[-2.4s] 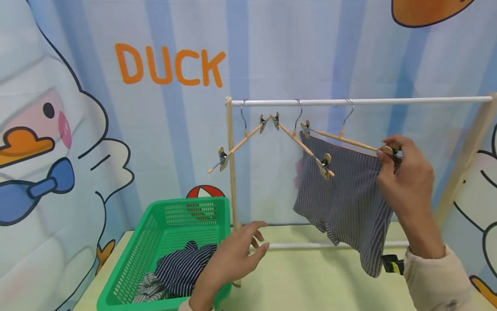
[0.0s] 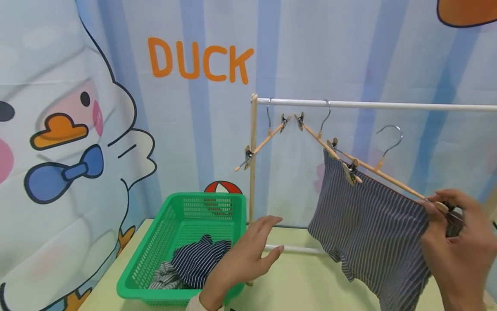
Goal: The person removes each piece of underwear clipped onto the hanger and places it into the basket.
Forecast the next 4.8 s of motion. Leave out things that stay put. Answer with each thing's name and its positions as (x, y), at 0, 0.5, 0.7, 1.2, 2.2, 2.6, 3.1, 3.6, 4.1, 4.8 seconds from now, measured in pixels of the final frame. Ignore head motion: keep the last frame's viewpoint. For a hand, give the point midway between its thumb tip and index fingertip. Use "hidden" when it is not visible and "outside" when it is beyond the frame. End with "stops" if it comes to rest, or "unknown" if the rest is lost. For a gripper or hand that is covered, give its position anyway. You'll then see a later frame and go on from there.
wooden clip hanger: (377, 171) (365, 181) (359, 186) (348, 198) (330, 213) (324, 220) (320, 227) (321, 229) (317, 230) (316, 228)
gray striped boxer briefs: (370, 230) (360, 236) (356, 240) (351, 250) (340, 258) (336, 264) (335, 269) (333, 270) (329, 271) (327, 270)
left hand: (279, 227) (275, 221) (272, 218) (270, 216) (260, 208) (259, 205) (260, 209) (259, 214) (263, 221) (263, 221)
right hand: (424, 191) (413, 199) (409, 202) (396, 209) (380, 216) (377, 220) (376, 224) (378, 222) (374, 226) (373, 223)

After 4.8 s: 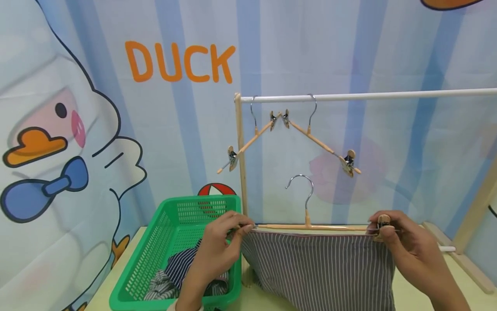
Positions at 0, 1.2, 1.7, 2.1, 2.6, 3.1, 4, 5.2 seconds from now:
gray striped boxer briefs: (321, 269) (322, 269) (322, 271) (323, 270) (313, 276) (272, 279) stops
right hand: (366, 218) (367, 212) (369, 212) (368, 213) (370, 213) (371, 212) (356, 214) (351, 229)

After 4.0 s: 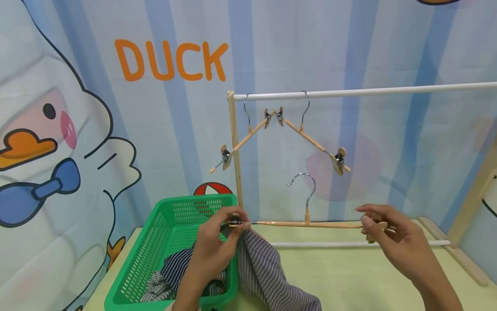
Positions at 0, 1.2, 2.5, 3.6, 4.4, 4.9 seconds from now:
gray striped boxer briefs: (266, 276) (265, 277) (267, 279) (267, 282) (274, 302) (274, 302)
left hand: (249, 216) (249, 214) (254, 221) (252, 223) (254, 222) (257, 222)
right hand: (351, 210) (347, 226) stops

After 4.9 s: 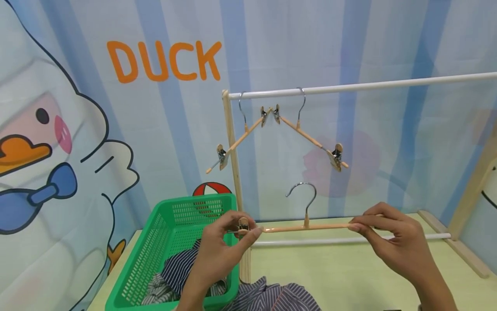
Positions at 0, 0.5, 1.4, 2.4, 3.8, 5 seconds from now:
wooden clip hanger: (306, 227) (305, 228) (306, 232) (327, 220) (352, 195) (361, 174)
left hand: (255, 222) (256, 223) (257, 226) (262, 219) (280, 238) (290, 265)
right hand: (343, 220) (342, 215) (360, 224) (390, 217) (414, 201) (420, 183)

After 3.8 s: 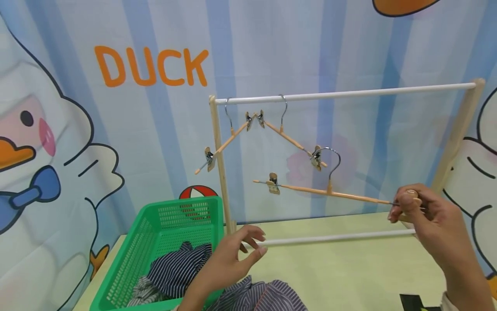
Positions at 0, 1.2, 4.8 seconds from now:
wooden clip hanger: (329, 193) (337, 173) (342, 131)
left hand: (264, 235) (274, 261) unknown
right hand: (381, 196) (385, 181) (365, 143)

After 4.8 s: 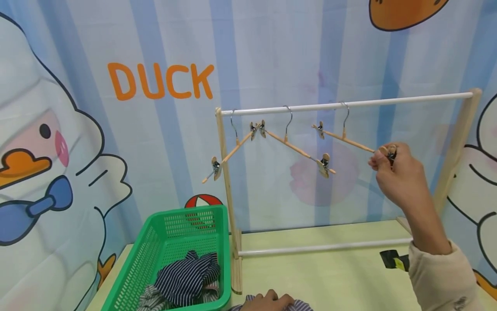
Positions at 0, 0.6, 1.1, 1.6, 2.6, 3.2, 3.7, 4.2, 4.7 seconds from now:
gray striped boxer briefs: (295, 307) (295, 307) outside (298, 310) (284, 304) (266, 292) (236, 270) (222, 253) (198, 243)
right hand: (367, 151) (363, 152) (372, 151) (379, 154) (386, 170) (370, 181) (366, 189) (365, 193) (367, 196)

